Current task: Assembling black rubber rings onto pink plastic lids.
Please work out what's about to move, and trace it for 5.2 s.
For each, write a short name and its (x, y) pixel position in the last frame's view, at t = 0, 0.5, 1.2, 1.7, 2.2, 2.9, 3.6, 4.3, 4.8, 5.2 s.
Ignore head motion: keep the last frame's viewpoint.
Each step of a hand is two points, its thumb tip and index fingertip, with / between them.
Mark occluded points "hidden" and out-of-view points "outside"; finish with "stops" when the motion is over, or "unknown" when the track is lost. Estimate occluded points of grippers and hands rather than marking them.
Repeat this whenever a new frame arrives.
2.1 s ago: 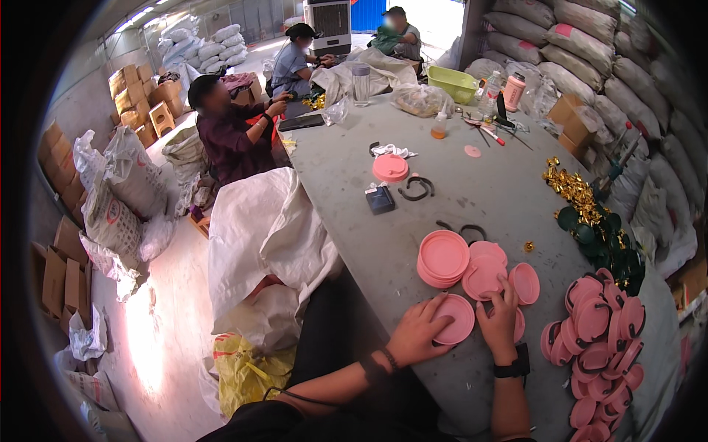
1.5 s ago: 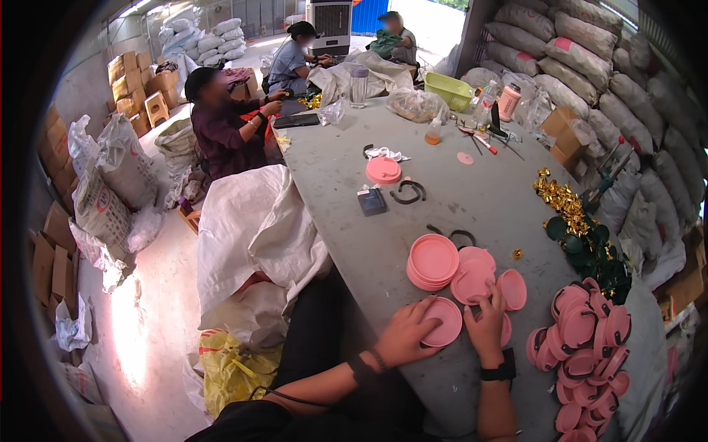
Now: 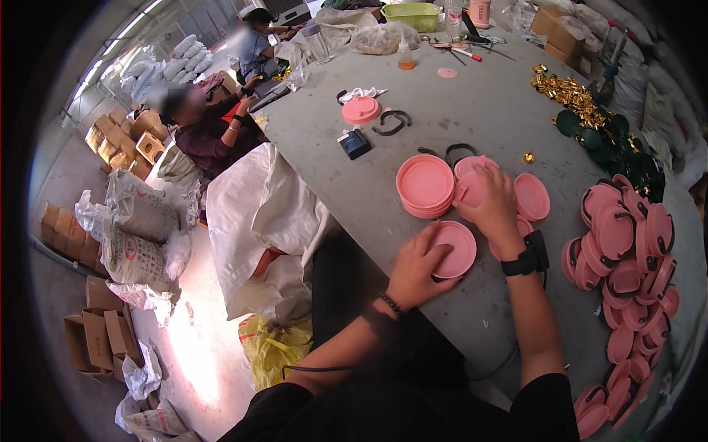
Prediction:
pink plastic lid: (451, 250) (440, 240) (385, 220) (387, 213) (386, 215) (383, 213) (361, 224) (328, 251) (335, 282) (335, 279)
black curved rubber ring: (461, 150) (461, 150) (461, 150) (466, 138) (430, 226) (410, 202) (373, 250) (347, 247) (348, 260) (354, 259)
left hand: (450, 280)/(449, 249) (446, 270)/(439, 230) (368, 229)/(387, 200) (363, 217)/(392, 199) (356, 221)/(394, 201) (356, 218)/(392, 199) (348, 244)/(371, 230) (309, 262)/(320, 255) (319, 270)/(340, 256) (331, 268)/(346, 255)
right hand: (461, 201)/(478, 167) (455, 197)/(472, 159) (485, 150)/(482, 141) (471, 137)/(475, 131) (430, 212)/(423, 215) (422, 191)/(417, 195) (367, 255)/(376, 244) (346, 299)/(354, 290) (351, 316)/(364, 301) (354, 311)/(363, 296)

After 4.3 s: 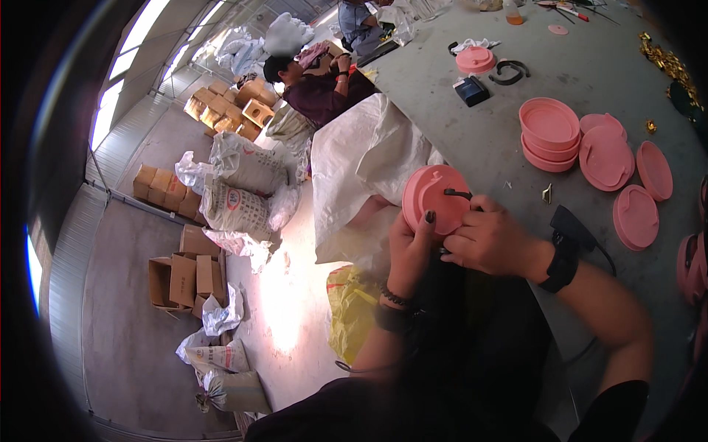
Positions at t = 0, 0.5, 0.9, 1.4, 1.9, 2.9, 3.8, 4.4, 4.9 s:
pink plastic lid: (436, 200) (439, 232) (439, 230) (436, 229) (446, 225) (439, 233) (438, 235) (431, 229) (448, 230)
black curved rubber ring: (458, 197) (458, 210) (464, 211) (466, 206) (470, 230) (477, 240) (465, 257) (438, 245) (470, 235)
left hand: (413, 208)/(426, 203) (422, 213)/(448, 203) (436, 214)/(455, 204) (420, 209)/(445, 197) (432, 222)/(457, 208) (422, 237)/(435, 206) (425, 226)/(442, 214) (386, 214)/(424, 198) (429, 220)/(448, 205)
right hand: (447, 257)/(459, 248) (449, 278)/(468, 261) (454, 272)/(467, 256) (457, 262)/(465, 243) (454, 252)/(467, 239) (460, 200)/(461, 192) (455, 215)/(471, 214) (446, 263)/(442, 220) (446, 245)/(461, 248)

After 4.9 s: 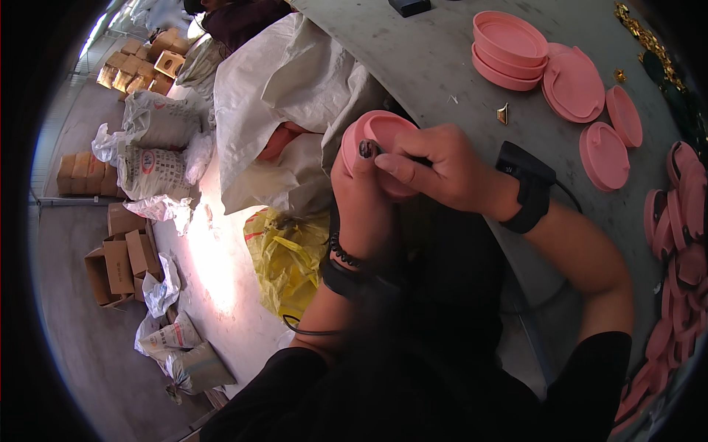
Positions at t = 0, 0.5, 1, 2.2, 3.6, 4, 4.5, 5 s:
pink plastic lid: (383, 152) (395, 185) (426, 164) hidden hidden hidden hidden hidden
black curved rubber ring: (412, 158) (393, 158) (417, 134) hidden hidden hidden hidden hidden
pink plastic lid: (604, 156) (604, 156) (604, 156) (604, 156) (582, 217) (584, 203) (591, 198) (612, 156)
pink plastic lid: (574, 85) (574, 85) (574, 85) (574, 85) (586, 91) (508, 37) (510, 33) hidden
left hand: (357, 140)/(381, 121) (370, 182)/(396, 146) (343, 160)/(375, 166) (455, 144)/(454, 110) (559, 240)/(585, 196) (570, 228)/(582, 177) (576, 223)/(587, 176) (590, 226)/(596, 197)
right hand: (382, 171)/(402, 174) (399, 126)/(390, 141) (423, 125)/(420, 111) (654, 106)/(647, 101) (582, 95)/(585, 70) (503, 71)/(505, 36) outside (423, 9)/outside

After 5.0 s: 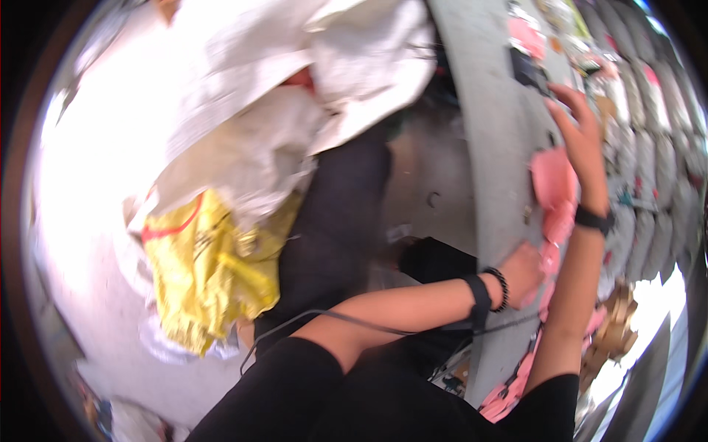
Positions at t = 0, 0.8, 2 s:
yellow plastic bag: (212, 265) (212, 265) (210, 248)
left hand: (518, 297)/(529, 281) (546, 273)/(548, 265) (211, 244)/(198, 224)
right hand: (550, 105)/(548, 89) (438, 189)/(405, 161) (472, 88)/(481, 70)

